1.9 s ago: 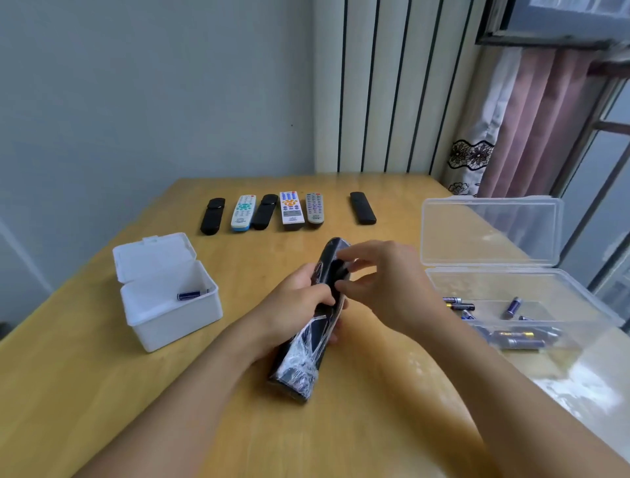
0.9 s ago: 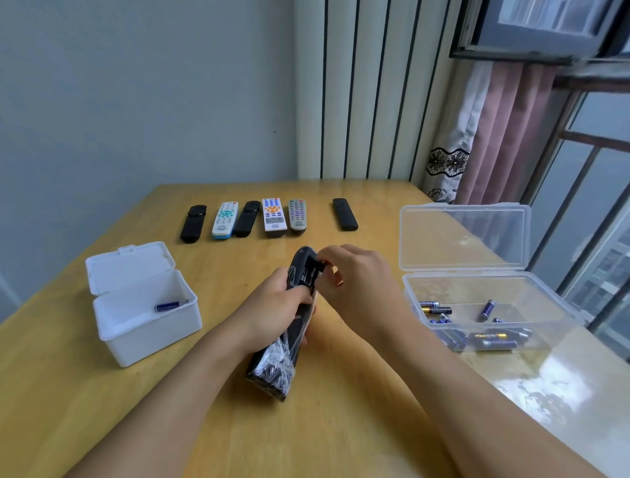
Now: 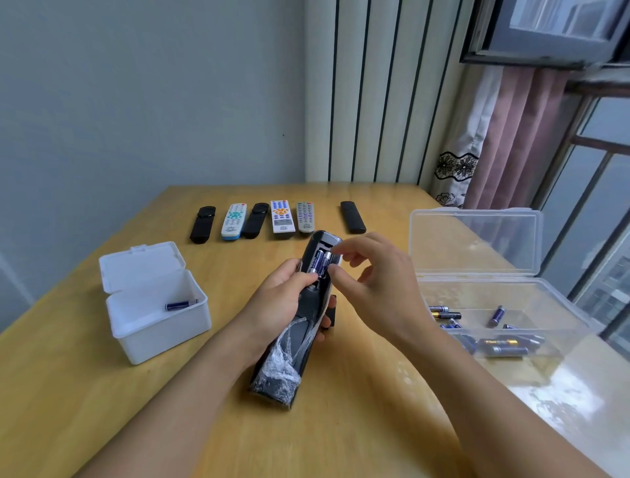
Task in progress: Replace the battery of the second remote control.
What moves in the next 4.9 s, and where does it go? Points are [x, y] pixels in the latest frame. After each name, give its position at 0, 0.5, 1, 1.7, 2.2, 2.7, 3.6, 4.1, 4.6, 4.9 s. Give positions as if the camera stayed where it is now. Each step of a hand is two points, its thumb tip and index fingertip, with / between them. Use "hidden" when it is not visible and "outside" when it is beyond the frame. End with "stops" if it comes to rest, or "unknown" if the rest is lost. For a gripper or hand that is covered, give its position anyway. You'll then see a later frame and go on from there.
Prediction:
long black remote in plastic wrap: [299, 318] [308, 326] [297, 332] [295, 332] [295, 329] [291, 328] [289, 322] [290, 315] [272, 319] [287, 304]
dark blue battery: [316, 261] [328, 273] hidden hidden hidden [326, 282] [312, 272] [305, 266] [142, 324] [142, 324]
dark blue battery: [324, 263] hidden hidden hidden hidden hidden hidden hidden hidden [299, 250]
left hand: [316, 271]/[331, 269] [331, 285]/[340, 279] [329, 311]/[331, 289] [327, 310]/[328, 292] [322, 306]/[327, 287] [315, 301]/[324, 288] [306, 289]/[315, 281] [301, 278]/[306, 271] [270, 279]/[280, 284] [299, 266]/[306, 255]
right hand: [331, 264]/[329, 252] [343, 257]/[337, 262] [322, 289]/[331, 273] [321, 287]/[331, 288] [323, 283]/[338, 293] [318, 286]/[314, 279] [321, 285]/[308, 283] [314, 259]/[313, 256] [228, 244]/[215, 239] [321, 263]/[320, 248]

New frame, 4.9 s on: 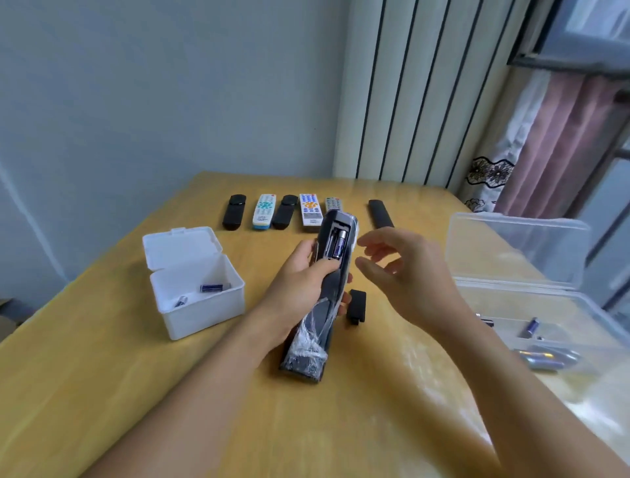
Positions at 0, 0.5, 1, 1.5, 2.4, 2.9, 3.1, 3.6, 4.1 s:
long black remote in plastic wrap: [321, 296] [332, 295] [328, 307] [328, 306] [306, 318] [346, 334] [354, 338] [372, 343] [371, 342]
dark blue battery: [340, 243] [354, 250] [352, 260] [354, 258] [202, 296] stops
black and gold battery: [486, 322] [486, 322] [486, 322] [486, 322] [486, 322] [486, 322] [482, 327] [518, 323] hidden
left hand: [336, 260]/[343, 250] [359, 266]/[354, 232] [354, 266]/[356, 252] [352, 266]/[349, 259] [314, 266]/[324, 281] [370, 287]/[374, 298] [378, 290]/[385, 298] [401, 303]/[407, 301] [396, 293]/[404, 300]
right hand: [358, 259]/[358, 243] [364, 243]/[361, 232] [357, 242]/[361, 250] [359, 239]/[362, 244] [298, 238]/[302, 249] [485, 321]/[468, 309] [481, 327]/[475, 320] [492, 313]/[491, 311] [517, 331]/[502, 328]

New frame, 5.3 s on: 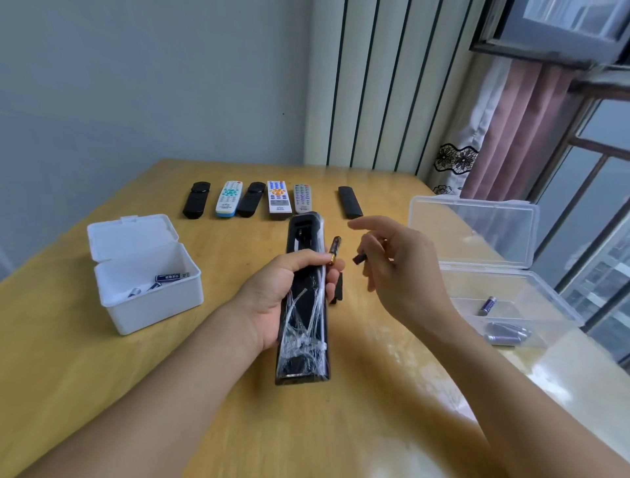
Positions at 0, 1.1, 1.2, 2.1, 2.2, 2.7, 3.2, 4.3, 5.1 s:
long black remote in plastic wrap: [304, 298] [303, 299] [307, 302] [314, 300] [315, 301] [313, 293] [319, 295] [316, 298] [324, 297]
black and gold battery: [335, 248] [334, 263] [345, 251] [338, 237] [330, 249] [324, 238] [334, 237] [324, 240] hidden
black and gold battery: [360, 258] [382, 247] [384, 246] [388, 243] [379, 259] [378, 260] hidden [356, 239] [347, 241]
left hand: [337, 262]/[346, 270] [341, 278]/[340, 277] [343, 275]/[338, 273] [332, 249]/[338, 252] [320, 241]/[345, 262] [328, 241]/[347, 236] [335, 242]/[343, 252] [324, 248]/[333, 253] [341, 247]/[353, 235]
right hand: [369, 236]/[349, 227] [335, 258]/[335, 259] [348, 234]/[348, 240] [350, 225]/[354, 225] [338, 240]/[340, 235] [330, 253]/[336, 233] [334, 259]/[342, 256] [362, 236]/[345, 229] [349, 228]/[353, 218]

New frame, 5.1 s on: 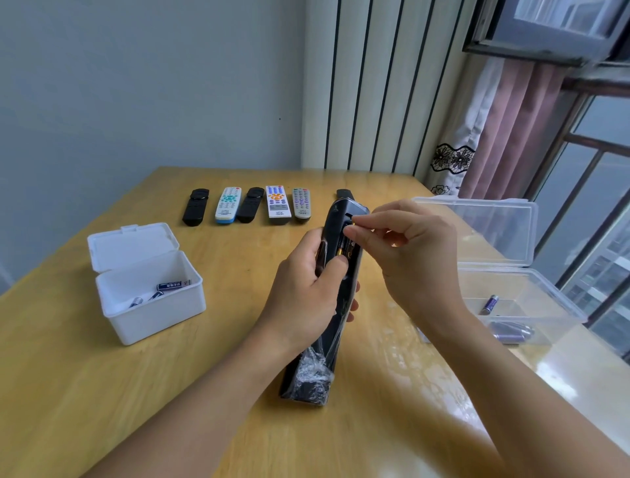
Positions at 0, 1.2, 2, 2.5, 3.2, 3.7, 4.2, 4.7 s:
long black remote in plastic wrap: [327, 301] [293, 306] [308, 305] [307, 306] [313, 301] [301, 299] [333, 175] [321, 199]
plain black battery cover: hidden [336, 291] [328, 249] [328, 248] [332, 238] [341, 244] hidden hidden
black and gold battery: [348, 244] [309, 252] hidden hidden hidden hidden hidden hidden
left hand: [342, 250]/[354, 238] [301, 255]/[310, 266] [318, 243]/[342, 243] [318, 244]/[332, 252] [327, 246]/[338, 255] [337, 271]/[347, 245] [291, 246]/[282, 223] [284, 251]/[281, 239]
right hand: [349, 231]/[353, 222] [322, 309]/[333, 269] [312, 274]/[322, 234] [314, 269]/[323, 231] [337, 241]/[328, 224] [339, 240]/[335, 228] [339, 185]/[337, 174] [328, 221]/[327, 208]

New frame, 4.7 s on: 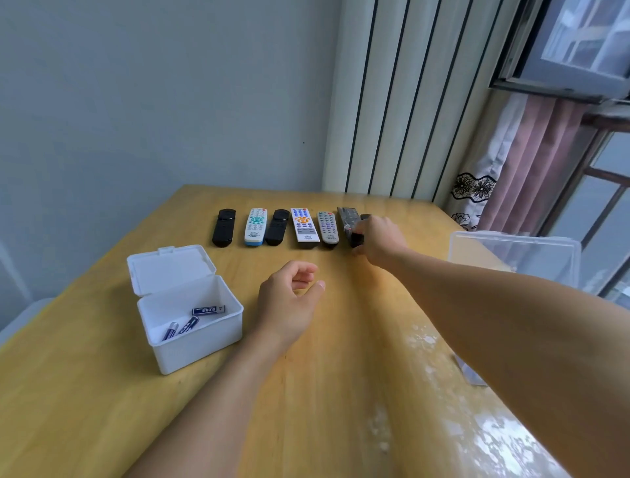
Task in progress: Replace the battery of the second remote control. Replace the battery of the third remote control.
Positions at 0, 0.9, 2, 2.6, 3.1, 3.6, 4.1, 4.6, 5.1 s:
grey remote with black back: [328, 229] [328, 241] [372, 307] [359, 303] [343, 304] [367, 307] [362, 305] [325, 311] [310, 322]
black battery cover with white label: hidden hidden [382, 286] [382, 287] [370, 335] stops
dark blue battery: hidden hidden hidden hidden [345, 276] [373, 282] [368, 292] [301, 286] [193, 324]
dark blue battery: hidden hidden hidden hidden [350, 278] [361, 286] [373, 295] hidden hidden
left hand: [320, 280]/[317, 267] [320, 280]/[319, 270] [374, 298]/[385, 292] [368, 298]/[377, 287] [341, 288]/[348, 292] [368, 287]/[379, 290] [367, 298]/[372, 296] [321, 291]/[334, 297] [310, 303]/[311, 295]
right hand: [356, 247]/[355, 235] [329, 258]/[332, 250] [373, 310]/[388, 268] [379, 300]/[377, 285] [370, 309]/[370, 302] [381, 275]/[375, 267] [377, 275]/[380, 283] [304, 265]/[311, 267] [242, 258]/[246, 257]

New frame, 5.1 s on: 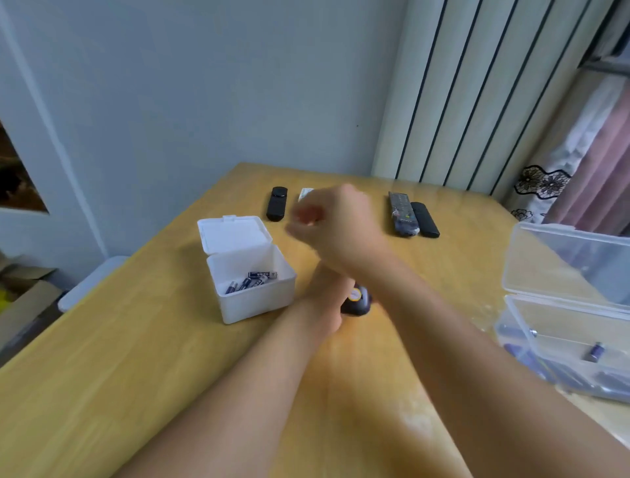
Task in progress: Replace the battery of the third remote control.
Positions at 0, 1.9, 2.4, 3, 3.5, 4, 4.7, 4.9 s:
grey remote with black back: [357, 296] hidden [401, 290] [413, 298] [414, 298] [414, 299] [425, 293] [430, 293]
right hand: [300, 228]/[303, 228] [243, 269]/[240, 266] [571, 301]/[565, 303] [523, 345]/[524, 337] [539, 372]/[523, 345] [542, 367]/[526, 353] [461, 260]/[465, 260] [463, 257]/[469, 256]

